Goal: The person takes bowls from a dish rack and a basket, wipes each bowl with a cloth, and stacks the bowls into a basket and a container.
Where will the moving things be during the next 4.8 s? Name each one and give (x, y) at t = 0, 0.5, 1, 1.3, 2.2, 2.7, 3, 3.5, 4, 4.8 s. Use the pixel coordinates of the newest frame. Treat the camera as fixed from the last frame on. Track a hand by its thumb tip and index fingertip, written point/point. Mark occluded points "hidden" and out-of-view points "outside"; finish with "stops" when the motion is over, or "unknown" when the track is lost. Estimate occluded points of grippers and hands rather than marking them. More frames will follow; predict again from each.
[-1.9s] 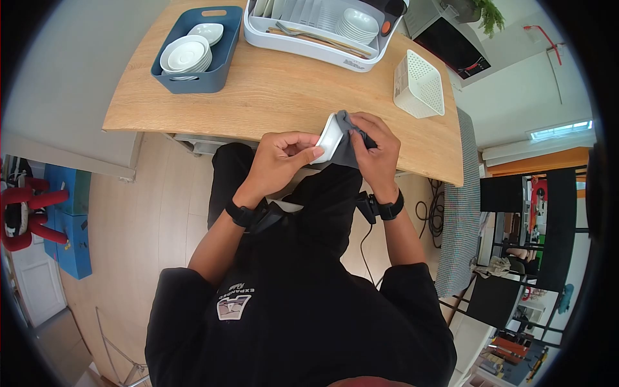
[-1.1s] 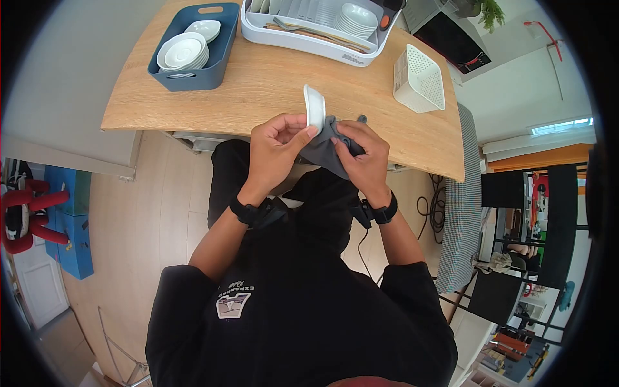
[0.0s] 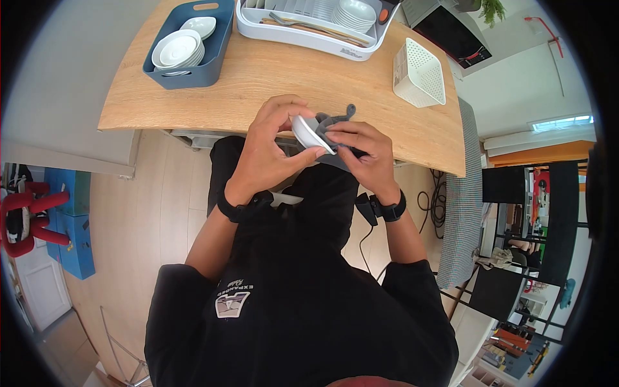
small white bowl: (309, 134) (326, 145) (318, 132) (328, 144) (310, 130) (322, 147) (318, 140) (320, 135) (315, 138) (283, 114)
gray cloth: (336, 136) (345, 150) (335, 164) (348, 158) (323, 176) (341, 162) (337, 175) (328, 177) (332, 171) (368, 145)
left hand: (320, 152)/(311, 114) (341, 180)/(334, 111) (336, 168)/(321, 104) (340, 179)/(334, 116) (327, 162)/(316, 99) (335, 180)/(331, 118) (332, 176)/(325, 111) (334, 169)/(326, 107) (332, 166)/(322, 111) (269, 111)/(277, 92)
right hand: (342, 145)/(333, 132) (341, 141)/(335, 128) (331, 155)/(326, 142) (338, 145)/(336, 132) (327, 156)/(323, 145) (341, 141)/(337, 130) (335, 148)/(328, 139) (335, 154)/(330, 142) (336, 145)/(330, 136) (397, 127)/(401, 111)

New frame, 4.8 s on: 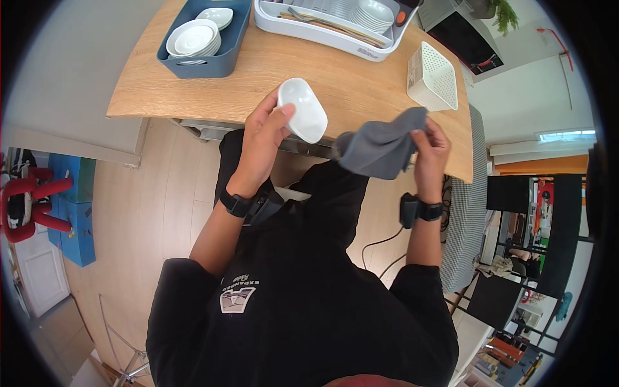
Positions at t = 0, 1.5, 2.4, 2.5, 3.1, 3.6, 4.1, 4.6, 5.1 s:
small white bowl: (303, 109) outside (215, 9) (215, 9) (212, 14) (210, 16) (222, 16) (216, 15) (216, 15)
gray cloth: (382, 145) (433, 132) stops
left hand: (289, 105)/(297, 86) outside/(200, 2) (225, 14)/(198, 14) (223, 14)/(196, 15) (223, 21)/(195, 18) (215, 23)/(201, 12) (240, 11)/(215, 11) (357, 24)/(362, 10) (369, 17)/(372, 13)
right hand: (412, 129)/(417, 114) (423, 127)/(428, 119) stops

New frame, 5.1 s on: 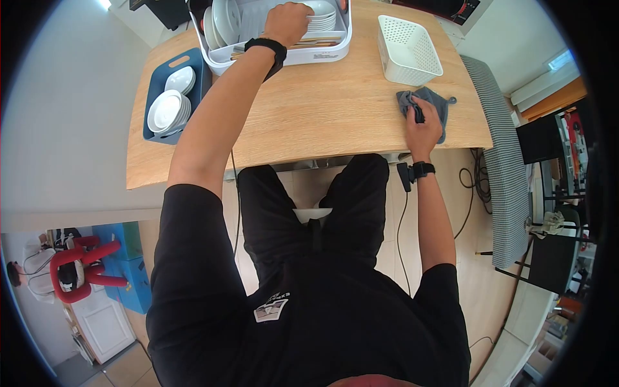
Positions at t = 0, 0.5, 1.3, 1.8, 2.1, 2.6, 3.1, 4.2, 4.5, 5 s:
small white bowl: (318, 10) (315, 36) (297, 142) (295, 136) (299, 140) (279, 127) (289, 139) (288, 134) (294, 144) (277, 141)
gray cloth: (426, 108) (424, 108) (337, 108) (333, 130) (335, 128) (314, 151) (313, 166) (304, 178) (317, 168) (320, 168)
left hand: (307, 19)/(310, 13) (307, 50)/(302, 48) (284, 146)/(295, 148) (284, 146)/(300, 152) (292, 148)/(304, 157) (273, 134)/(292, 127) (284, 140)/(293, 138) (269, 137)/(297, 131) (299, 160)/(307, 147) (271, 153)/(285, 132)
right hand: (412, 108)/(414, 98) (411, 108)/(414, 98) (348, 105)/(347, 92) (333, 125)/(334, 112) (332, 129)/(335, 116) (313, 147)/(313, 134) (316, 148)/(308, 136) (309, 156)/(300, 146) (320, 140)/(317, 127) (327, 137)/(326, 123)

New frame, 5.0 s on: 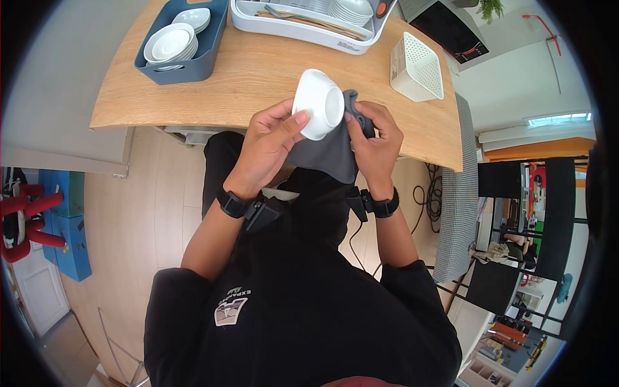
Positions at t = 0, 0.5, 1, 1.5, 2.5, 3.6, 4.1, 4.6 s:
small white bowl: (318, 104) (316, 96) (295, 112) (308, 137) (319, 124) (311, 129) (305, 119) (275, 116)
gray cloth: (334, 145) (311, 154) (325, 146) (326, 148) (334, 154) (330, 154) (310, 168) (445, 126)
left hand: (306, 114)/(320, 99) (299, 106)/(309, 98) (261, 94)/(286, 90) (300, 102)/(312, 107) (335, 119)/(328, 102) (325, 120)/(324, 104) (320, 118)/(315, 99) (251, 88)/(270, 86)
right hand: (349, 118)/(354, 105) (324, 139)/(326, 126) (339, 128)/(344, 115) (321, 134)/(323, 119) (333, 124)/(331, 111) (328, 130)/(325, 121) (311, 147)/(310, 131) (467, 118)/(475, 113)

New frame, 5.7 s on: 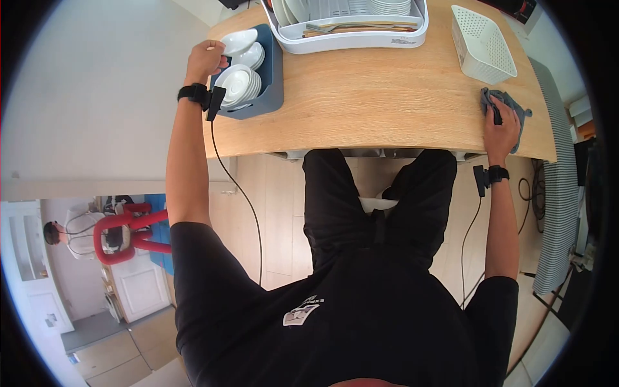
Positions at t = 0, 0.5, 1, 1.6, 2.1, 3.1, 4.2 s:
small white bowl: (238, 43) (244, 52) (245, 53) (248, 54) (252, 52) (246, 56) (246, 56)
small white bowl: (392, 3) hidden hidden hidden hidden outside (385, 146)
gray cloth: (505, 113) (505, 113) (504, 114) (505, 114) (507, 114) (506, 114) (480, 103)
left hand: (221, 47)/(224, 47) (230, 54)/(229, 57) (238, 57)/(229, 59) (244, 56)/(232, 57) (261, 52)/(247, 59) (380, 7)/(381, 1) (369, 146)/(375, 139)

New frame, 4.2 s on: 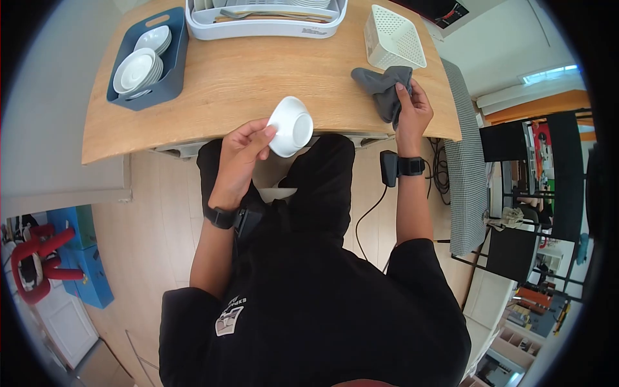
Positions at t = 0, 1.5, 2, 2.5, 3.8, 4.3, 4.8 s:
small white bowl: (289, 127) (270, 95) (285, 108) (274, 108) (273, 105) (269, 99) (288, 112)
gray cloth: (386, 89) (308, 115) (310, 119) (319, 118) (306, 126) (307, 133) (300, 149)
left hand: (273, 128)/(277, 122) (273, 106)/(274, 102) (284, 116)/(284, 115) (241, 101)/(259, 104) (245, 103)/(260, 106) (227, 100)/(244, 99) (274, 113)/(269, 86)
right hand: (397, 85)/(404, 77) (308, 122)/(302, 106) (312, 121)/(304, 106) (319, 109)/(318, 94) (313, 119)/(307, 105) (316, 111)/(318, 94) (294, 136)/(288, 120)

